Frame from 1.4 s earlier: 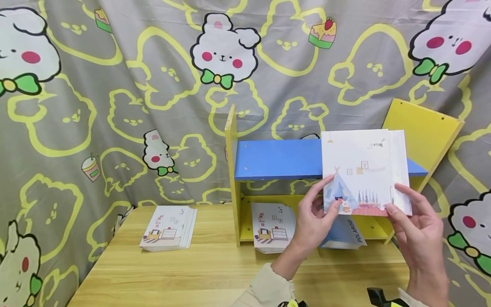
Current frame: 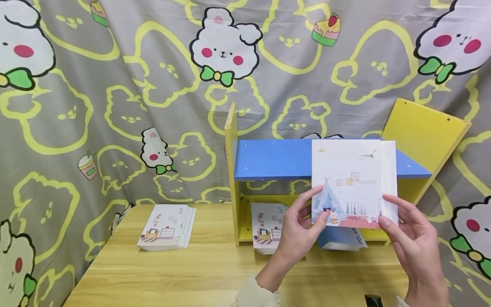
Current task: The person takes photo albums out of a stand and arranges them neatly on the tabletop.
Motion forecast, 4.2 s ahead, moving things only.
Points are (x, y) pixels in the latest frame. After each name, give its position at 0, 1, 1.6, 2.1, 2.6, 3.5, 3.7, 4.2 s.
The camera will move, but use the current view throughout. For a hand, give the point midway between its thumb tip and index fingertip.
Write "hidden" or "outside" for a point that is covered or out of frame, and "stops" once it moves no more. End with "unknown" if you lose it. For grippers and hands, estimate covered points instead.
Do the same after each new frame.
white photo album with blue tent illustration: (354, 183) (347, 188) (337, 192) (325, 196) (316, 198) (303, 200) (300, 200) (291, 199)
left hand: (327, 203) (318, 208) (308, 214) (296, 219) (287, 222) (273, 225) (270, 225) (260, 223)
right hand: (388, 208) (379, 213) (369, 218) (357, 222) (347, 224) (335, 225) (331, 226) (321, 225)

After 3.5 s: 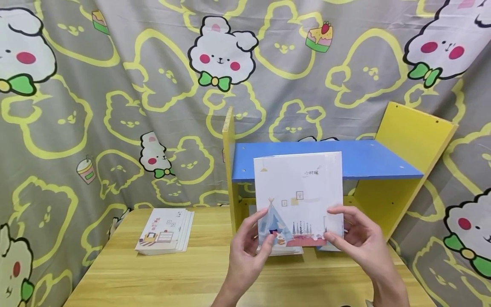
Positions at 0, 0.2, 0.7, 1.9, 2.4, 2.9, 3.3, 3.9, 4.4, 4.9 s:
white photo album with blue tent illustration: (299, 200) (296, 200) (287, 199) (269, 191) (261, 191) (250, 191) (238, 190) (220, 188) (204, 185) (192, 182)
left hand: (270, 225) (267, 225) (257, 223) (238, 215) (228, 215) (218, 216) (207, 217) (187, 215) (172, 210) (160, 208)
right hand: (330, 225) (327, 225) (317, 224) (296, 219) (287, 218) (279, 219) (268, 219) (248, 216) (233, 211) (219, 208)

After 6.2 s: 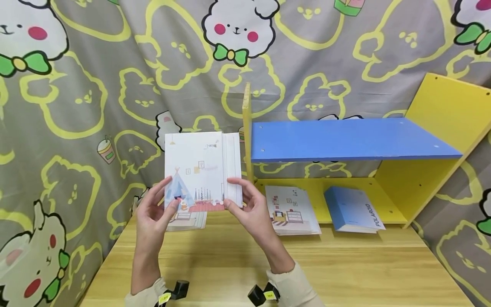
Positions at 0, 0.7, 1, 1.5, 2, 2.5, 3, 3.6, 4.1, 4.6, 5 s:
white photo album with blue tent illustration: (203, 171) (206, 178) (206, 179) (208, 184) (211, 188) (215, 193) (217, 196) (219, 197) (220, 200) (221, 204) (222, 207)
left hand: (172, 191) (177, 194) (178, 194) (183, 197) (187, 198) (191, 202) (194, 204) (195, 205) (197, 207) (200, 210) (201, 212)
right hand: (226, 192) (224, 198) (224, 198) (224, 201) (225, 203) (227, 206) (228, 209) (229, 210) (229, 212) (231, 214) (233, 216)

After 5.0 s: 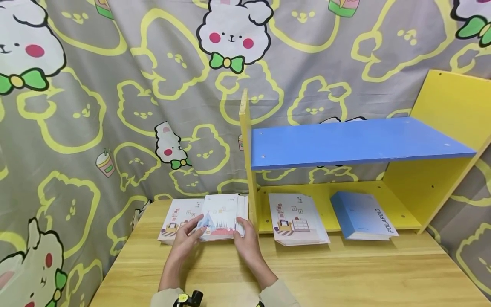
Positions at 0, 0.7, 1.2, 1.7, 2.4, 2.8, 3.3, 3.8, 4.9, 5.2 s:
left hand: (203, 223) (210, 224) (210, 225) (210, 224) (202, 221) (198, 217) (199, 213) (200, 211) (208, 210) (211, 210)
right hand: (236, 226) (241, 227) (240, 229) (238, 227) (235, 227) (233, 225) (228, 224) (223, 223) (245, 220) (255, 217)

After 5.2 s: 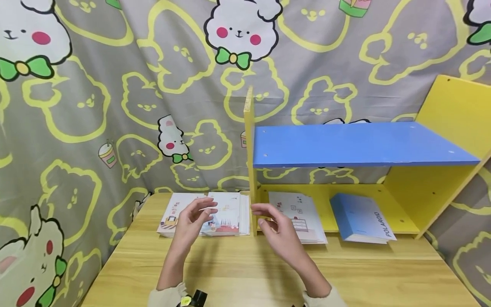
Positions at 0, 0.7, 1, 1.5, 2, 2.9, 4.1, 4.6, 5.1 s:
left hand: (212, 206) (218, 208) (221, 208) (232, 211) (244, 213) (265, 212) (269, 224) (272, 226) (274, 225)
right hand: (255, 215) (270, 211) (278, 209) (290, 207) (308, 208) (320, 210) (321, 228) (319, 232) (316, 232)

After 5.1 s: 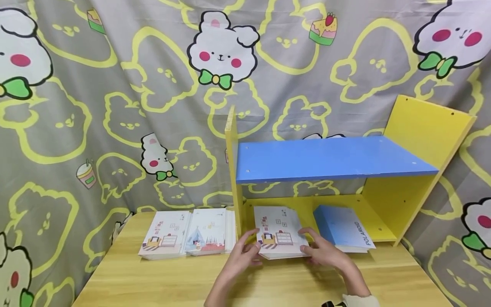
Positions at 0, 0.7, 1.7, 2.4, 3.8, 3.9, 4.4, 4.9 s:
white photo album with yellow armchair illustration: (281, 231) (279, 230) (280, 226) (283, 225) (283, 221) stops

